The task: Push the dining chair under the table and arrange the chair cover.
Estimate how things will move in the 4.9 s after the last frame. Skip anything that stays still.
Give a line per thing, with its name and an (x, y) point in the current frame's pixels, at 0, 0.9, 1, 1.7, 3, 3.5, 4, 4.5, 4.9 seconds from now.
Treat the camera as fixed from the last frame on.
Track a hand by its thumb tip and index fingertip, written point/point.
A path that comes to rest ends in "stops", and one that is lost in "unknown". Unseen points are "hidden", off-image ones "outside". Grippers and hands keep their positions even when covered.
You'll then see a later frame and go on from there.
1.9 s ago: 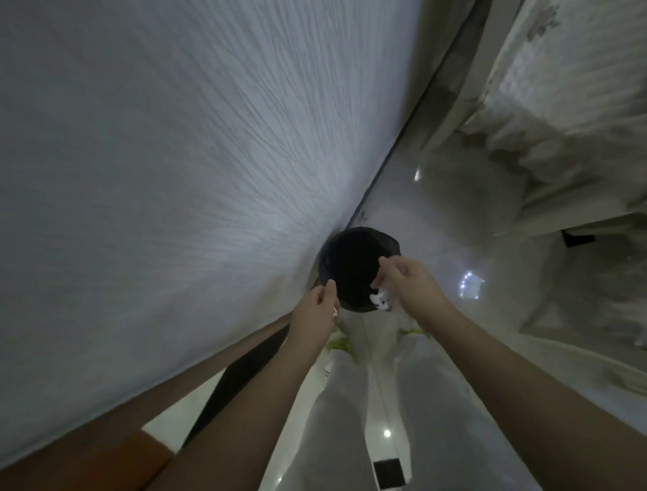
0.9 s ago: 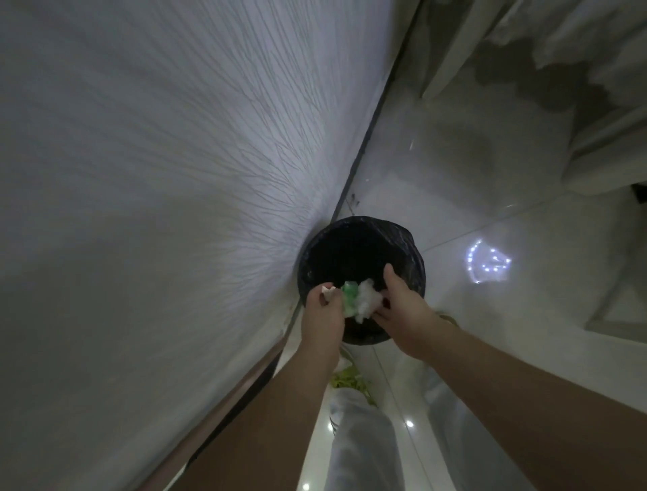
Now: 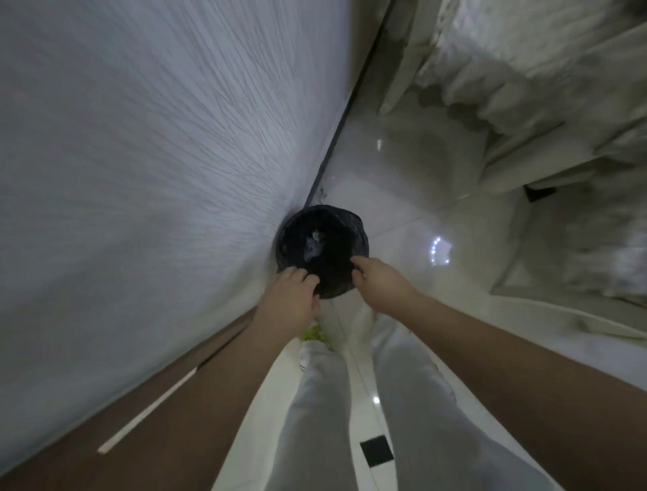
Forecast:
dining chair with quilted floral cover: (591, 263) (591, 263) (591, 263) (591, 263) outside outside outside outside outside
left hand: (316, 294)/(314, 291) (592, 385)/(568, 284) (630, 416)/outside unknown
right hand: (355, 270)/(355, 256) outside outside unknown

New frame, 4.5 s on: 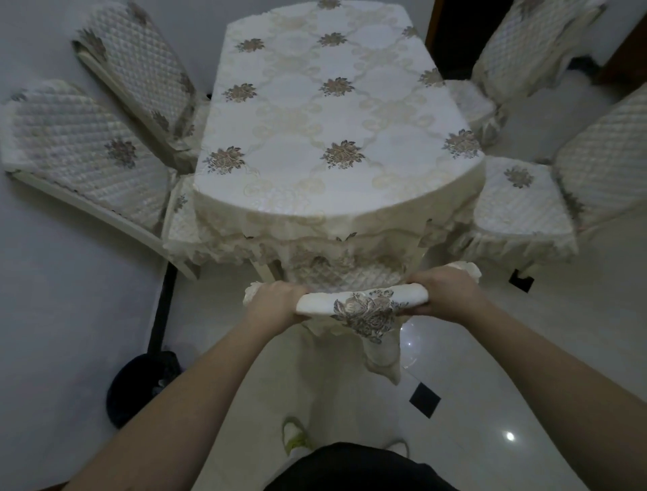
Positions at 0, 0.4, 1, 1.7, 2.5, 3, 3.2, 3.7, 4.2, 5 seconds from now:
dining chair with quilted floral cover: (359, 307) (353, 307) (355, 307) (348, 302) (351, 317) stops
left hand: (309, 314)/(303, 301) (305, 311)/(300, 301) (308, 326)/(303, 310) (303, 327)/(289, 300) (365, 324)/(360, 302) (612, 382)/(591, 337) outside outside outside outside
right hand: (400, 312)/(404, 288) (393, 318)/(406, 297) (396, 326)/(407, 304) (393, 328)/(406, 307) (466, 374)/(493, 324) outside outside outside outside outside

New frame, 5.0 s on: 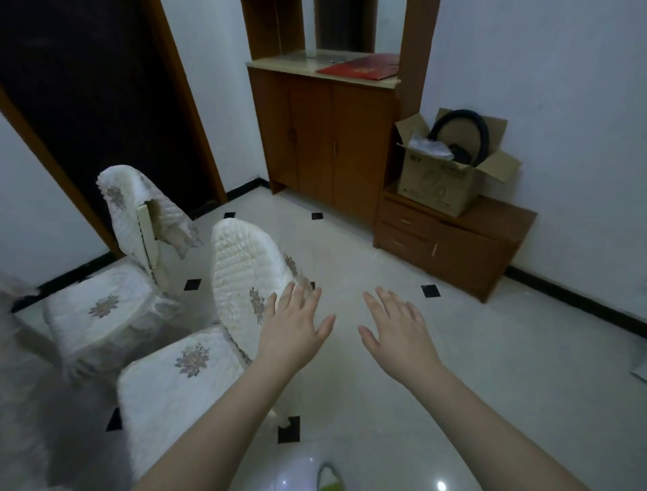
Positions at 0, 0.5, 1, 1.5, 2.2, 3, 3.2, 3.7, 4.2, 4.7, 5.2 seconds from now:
dining chair with quilted floral cover: (238, 329) (238, 329) (238, 329) (238, 329) (252, 334) (248, 331) (244, 327) (226, 334) (206, 336) (170, 351) (131, 360)
left hand: (331, 311)/(316, 282) (295, 239)/(285, 224) (281, 231)/(255, 213) (276, 241)/(246, 228) (278, 239)/(251, 239) (292, 286)/(285, 285) (275, 286)/(271, 284) (242, 312)/(236, 311) (232, 314)/(222, 306) (183, 309)/(175, 315) (136, 322)/(133, 325)
right hand: (361, 323)/(367, 290) (331, 247)/(334, 227) (308, 220)/(298, 213) (267, 225)/(245, 214) (263, 237)/(252, 246) (262, 239)/(253, 235) (258, 239)/(251, 236) (244, 253)/(237, 249) (219, 251)/(208, 255) (171, 260)/(153, 267) (118, 271)/(101, 279)

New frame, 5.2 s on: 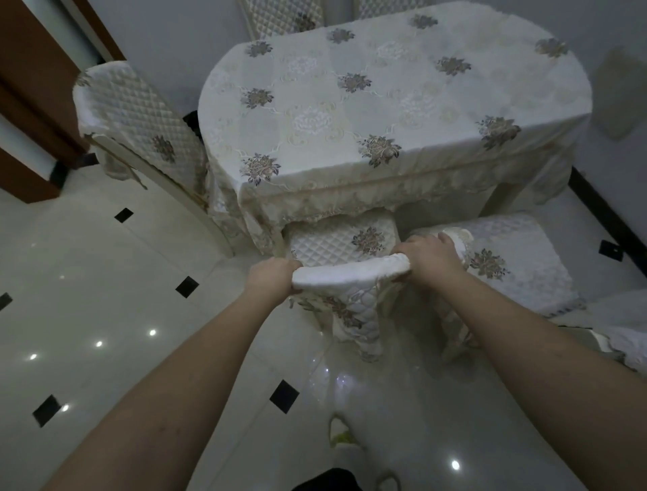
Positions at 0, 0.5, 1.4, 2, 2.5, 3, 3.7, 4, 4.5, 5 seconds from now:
dining chair with quilted floral cover: (346, 278) (348, 264) (365, 262) (362, 259) (366, 266) (354, 275) stops
dining chair with quilted floral cover: (546, 309) (546, 309) (546, 309) (546, 309) (546, 309) (546, 309) (546, 309) (546, 309) (546, 309) (562, 308)
left hand: (292, 283)/(295, 280) (293, 266)/(289, 265) (382, 257)/(360, 243) (380, 253)/(357, 240) (383, 257)/(352, 242) (434, 300)/(406, 265) (618, 404)/(577, 349) outside outside outside
right hand: (390, 274)/(389, 255) (385, 256)/(387, 238) (393, 254)/(389, 239) (391, 253)/(386, 237) (419, 251)/(418, 217) (485, 287)/(490, 248) outside outside outside outside

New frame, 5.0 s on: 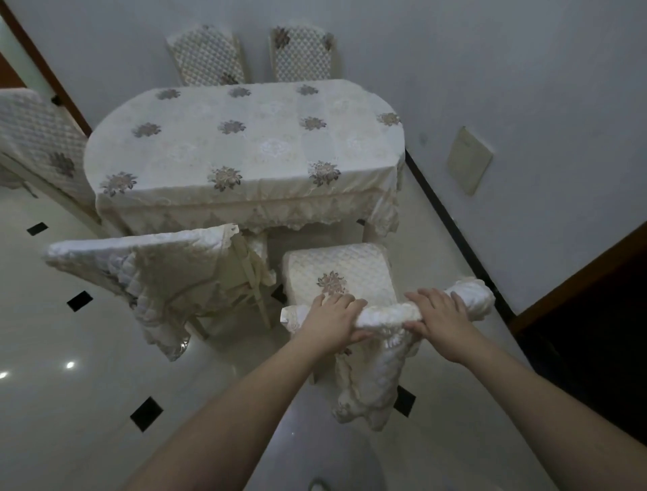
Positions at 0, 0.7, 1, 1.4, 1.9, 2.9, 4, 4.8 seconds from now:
dining chair with quilted floral cover: (372, 319) (384, 310) (375, 306) (369, 287) (356, 262) (335, 234) (326, 229) (329, 231)
left hand: (373, 332)/(362, 301) (361, 326)/(357, 307) (340, 322)/(333, 302) (330, 304)/(324, 289) (301, 266)/(296, 264) (290, 236)/(290, 233) (295, 235)/(298, 228) (288, 228)/(295, 228)
right hand: (405, 319)/(407, 293) (430, 318)/(421, 303) (410, 315)/(398, 301) (405, 289)/(391, 277) (383, 260)/(374, 250) (364, 231)/(361, 224) (324, 223)/(326, 217) (336, 230)/(323, 217)

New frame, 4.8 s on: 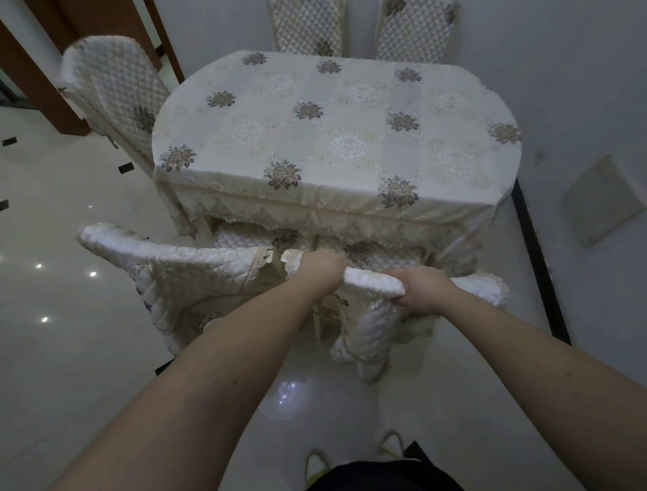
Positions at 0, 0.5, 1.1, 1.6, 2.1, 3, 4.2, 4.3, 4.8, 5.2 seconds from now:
dining chair with quilted floral cover: (379, 292) (377, 293) (375, 294) (374, 299) (374, 297) (374, 307) stops
left hand: (328, 274)/(337, 274) (328, 274)/(334, 273) (328, 288)/(341, 266) (253, 276)/(250, 248) (254, 269)/(251, 250) (291, 304)/(284, 271) outside outside outside outside
right hand: (388, 297)/(376, 273) (388, 300)/(370, 275) (385, 307)/(372, 283) (313, 282)/(316, 257) (311, 278)/(316, 258) (351, 282)/(357, 256) outside outside outside outside

